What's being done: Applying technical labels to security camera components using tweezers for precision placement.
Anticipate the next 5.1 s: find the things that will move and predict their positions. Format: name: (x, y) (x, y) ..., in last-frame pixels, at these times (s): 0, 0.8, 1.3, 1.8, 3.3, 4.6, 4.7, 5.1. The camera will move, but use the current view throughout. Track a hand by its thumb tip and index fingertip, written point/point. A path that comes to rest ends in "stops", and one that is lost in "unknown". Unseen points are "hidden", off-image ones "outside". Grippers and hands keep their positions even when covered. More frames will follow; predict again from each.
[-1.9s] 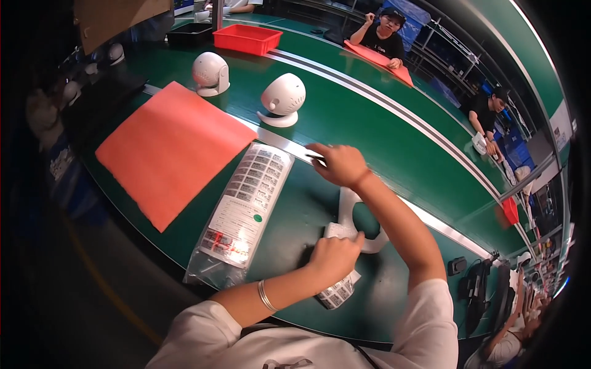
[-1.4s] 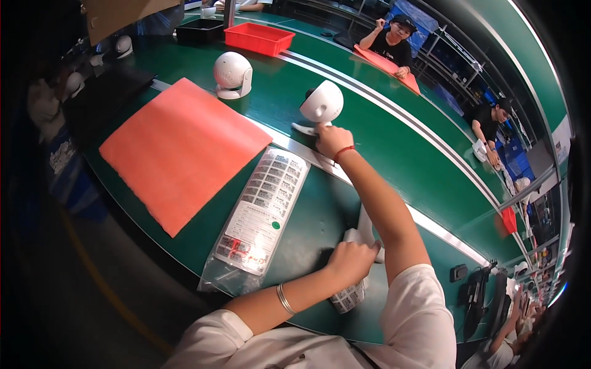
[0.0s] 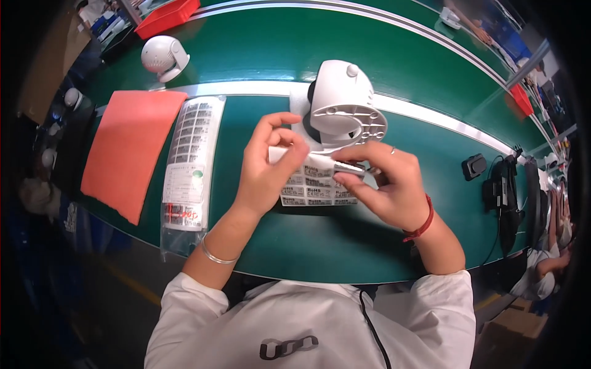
sheet of printed labels: (312, 180) (320, 183) (330, 186) (331, 197) (311, 206) (298, 202) stops
black tweezers: (351, 168) (414, 159) (398, 178) (396, 185) (415, 185) (379, 178) (380, 190) (361, 181)
left hand: (307, 146)/(300, 123) (309, 159)/(307, 158) (328, 170)/(326, 165) (332, 186)/(335, 178) (314, 197)/(328, 170) (303, 194)/(315, 153) stops
right hand: (340, 179)/(340, 159) (366, 169)/(369, 145) (362, 182)/(373, 185) (361, 189)/(369, 187) (412, 188)/(415, 179) (364, 175)/(367, 167) (363, 178)/(363, 170) (359, 186)/(353, 175)

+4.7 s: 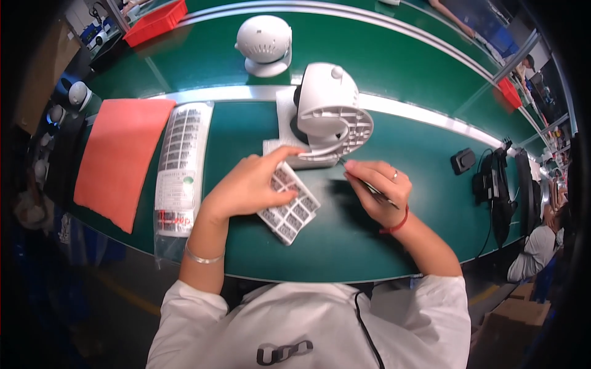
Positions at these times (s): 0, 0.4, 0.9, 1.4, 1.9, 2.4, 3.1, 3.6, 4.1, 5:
white security camera: (330, 107) (330, 107) (317, 107) (415, 56) (511, 110) stops
white security camera: (264, 43) (264, 43) (264, 43) (264, 43) (310, 41) (357, 34) (327, 109) (333, 113) stops
sheet of printed labels: (289, 205) (289, 201) (290, 199) (294, 205) (296, 207) (295, 205) (290, 172) (319, 180) (309, 185) (322, 184)
black tweezers: (369, 186) (349, 179) (358, 111) hidden hidden hidden hidden (379, 190) (378, 181) (451, 170)
left hand: (293, 195)/(302, 154) (293, 194)/(302, 151) (294, 188)/(298, 139) (300, 191)/(305, 141) (302, 194)/(308, 142) (301, 191)/(309, 141) (287, 161)/(289, 131) (307, 164)/(292, 173) (294, 159)/(288, 164) (306, 163)/(309, 152)
right hand: (352, 175)/(351, 168) (348, 184)/(341, 173) (348, 129)/(355, 112) (403, 75)/(406, 75) (322, 79)/(321, 70) (366, 64)/(371, 60) (360, 131)/(367, 112) (338, 186)/(339, 152) (338, 190)/(337, 158) (484, 149)/(428, 134)

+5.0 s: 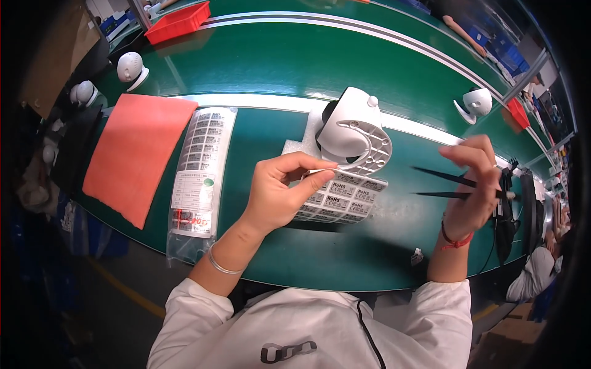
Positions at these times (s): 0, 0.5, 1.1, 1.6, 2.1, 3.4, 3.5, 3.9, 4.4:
white security camera: (354, 127) (354, 127) (354, 127) (354, 127) (354, 127) (354, 127) (354, 127) (354, 127) (343, 135)
sheet of printed labels: (342, 196) (346, 186) (347, 195) (346, 202) (307, 210) (305, 221) (304, 225) (309, 228) (303, 224)
black tweezers: (459, 186) (404, 198) (411, 202) (408, 209) (381, 205) (376, 210) (366, 206) (363, 205) (395, 141)
left hand: (328, 175)/(331, 165) (334, 176)/(339, 150) (342, 188)/(330, 132) (341, 190)/(329, 130) (306, 195)/(319, 143) (301, 203)/(319, 164) (304, 206)/(321, 168) (308, 209)/(325, 170) (308, 204)/(321, 161)
right hand: (488, 168)/(440, 154) (391, 210)/(393, 174) (388, 200)/(385, 184) (386, 204)/(381, 191) (388, 220)/(379, 210) (358, 203)/(358, 191) (358, 203)/(357, 192) (362, 209)/(358, 194) (389, 152)/(388, 131)

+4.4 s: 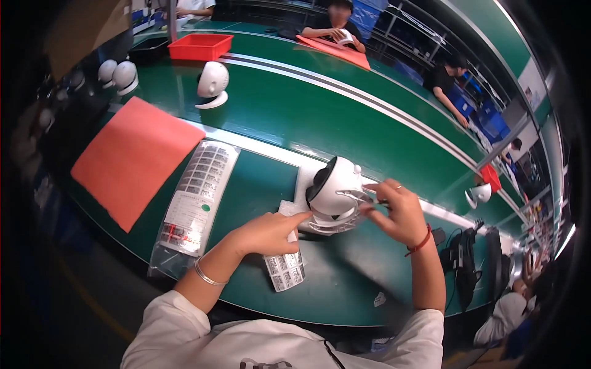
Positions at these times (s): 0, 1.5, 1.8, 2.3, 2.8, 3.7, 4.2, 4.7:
white security camera: (336, 192) (398, 147) (382, 146) stops
white security camera: (212, 83) (212, 83) (212, 83) (250, 94) (287, 102) (350, 191) (355, 198) (360, 195)
sheet of printed labels: (284, 263) (294, 273) (299, 275) (303, 280) (300, 278) (305, 277) (290, 265) (327, 247)
black tweezers: (376, 202) hidden hidden hidden (305, 129) hidden hidden (378, 253)
left hand: (292, 246)/(308, 212) (300, 251)/(314, 219) (305, 252)/(319, 218) (310, 255)/(323, 221) (308, 255)/(324, 218) (309, 255)/(319, 220) (298, 243)/(312, 216) (314, 217)/(315, 192)
right hand: (369, 210)/(371, 194) (380, 168)/(386, 168) (309, 139)/(315, 130) (271, 129)/(267, 117) (300, 133)/(307, 127) (366, 207)/(377, 203) (362, 210)/(374, 203) (341, 250)/(353, 228)

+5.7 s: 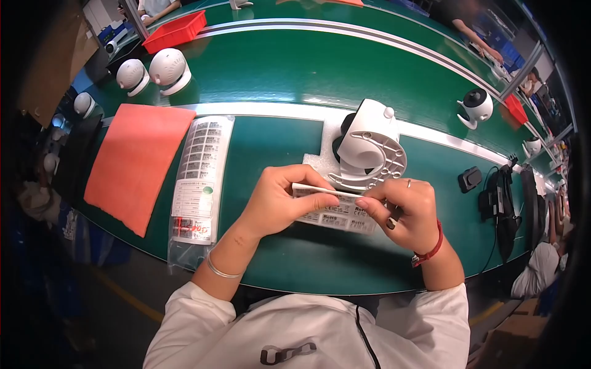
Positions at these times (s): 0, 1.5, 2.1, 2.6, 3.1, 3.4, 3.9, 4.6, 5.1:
white security camera: (369, 142) (369, 142) (369, 142) (369, 142) (369, 142) (369, 142) (369, 142) (358, 144) (413, 81)
sheet of printed labels: (336, 208) (338, 203) (331, 197) (325, 217) (326, 218) (327, 221) (335, 228) (326, 225) (328, 224)
black tweezers: (392, 219) (409, 209) (415, 207) (381, 221) (378, 212) (379, 214) (381, 220) (406, 146) (371, 111)
left hand: (334, 205)/(330, 191) (335, 193)/(331, 145) (328, 195)/(327, 133) (322, 205)/(337, 164) (323, 208)/(339, 168) (323, 211)/(342, 171) (333, 220)/(353, 181) (329, 211)/(339, 187) (332, 208)/(343, 191)
right hand: (357, 202)/(369, 203) (381, 209)/(385, 192) (393, 201)/(393, 193) (380, 223)/(375, 211) (375, 212)/(371, 200) (375, 213)/(371, 203) (374, 211)/(375, 204) (390, 164)/(399, 148) (395, 98)/(402, 97)

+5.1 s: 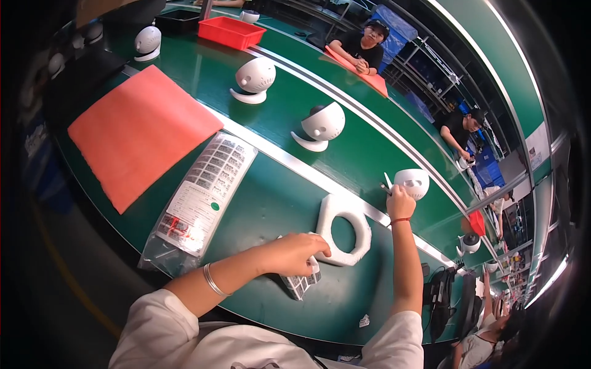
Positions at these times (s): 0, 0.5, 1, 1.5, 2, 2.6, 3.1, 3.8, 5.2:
white security camera: (322, 125) (322, 125) (350, 134) (408, 180) (361, 217) stops
sheet of printed labels: (302, 277) (304, 279) (299, 269) (300, 263) (295, 258) (308, 246) (325, 258) (326, 256) (328, 250)
black tweezers: (369, 198) (354, 171) hidden hidden hidden (419, 243) (376, 277) (369, 273) (424, 282)
left hand: (310, 265)/(324, 255) (309, 267)/(324, 257) (309, 258)/(321, 248) (306, 249)/(321, 241) (301, 247)/(315, 236) (313, 239)/(326, 223) (322, 251)/(314, 244) (331, 252)/(327, 238) (327, 245)/(325, 234)
right hand: (387, 191)/(393, 192) (345, 172)/(348, 166) (344, 164)/(348, 156) (403, 204)/(408, 195) (372, 234)/(372, 229) (412, 224)/(403, 232) (348, 264)/(355, 256) (344, 261)/(349, 258) (429, 268)/(406, 254)

